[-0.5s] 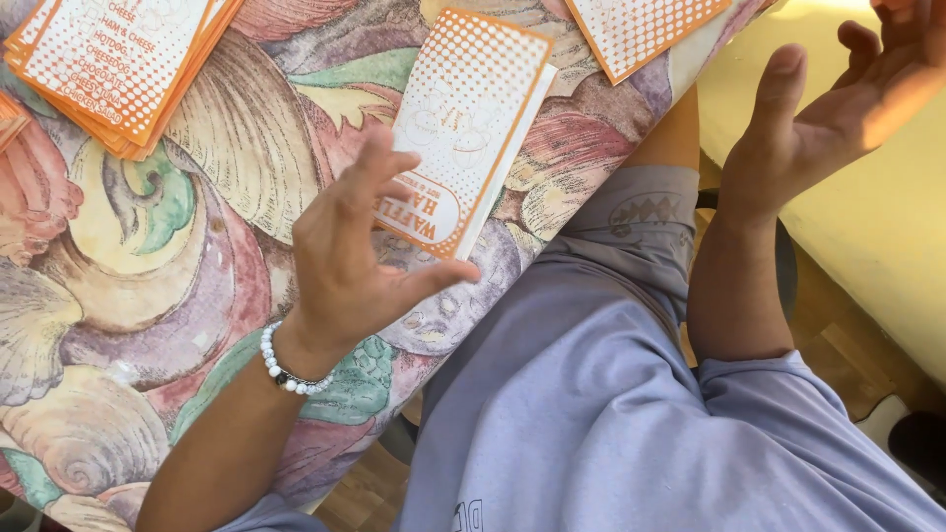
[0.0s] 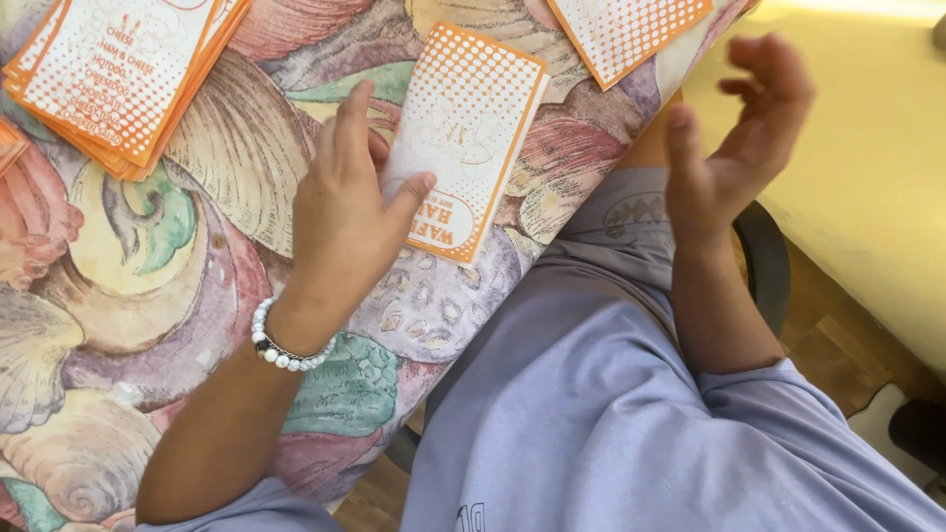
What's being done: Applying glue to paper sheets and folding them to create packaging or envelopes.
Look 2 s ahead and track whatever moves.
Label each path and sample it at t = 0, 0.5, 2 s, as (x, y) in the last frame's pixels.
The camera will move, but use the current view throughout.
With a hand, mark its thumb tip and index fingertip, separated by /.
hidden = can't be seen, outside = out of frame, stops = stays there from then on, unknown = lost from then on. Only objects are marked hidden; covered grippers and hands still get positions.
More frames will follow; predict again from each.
orange and white printed paper sleeve: (461, 143) (470, 152) (487, 233)
left hand: (429, 176)/(364, 81) (443, 175)/(414, 118) (445, 225)/(418, 186)
right hand: (684, 106)/(767, 42) (545, 98)/(570, 63) (548, 224)/outside

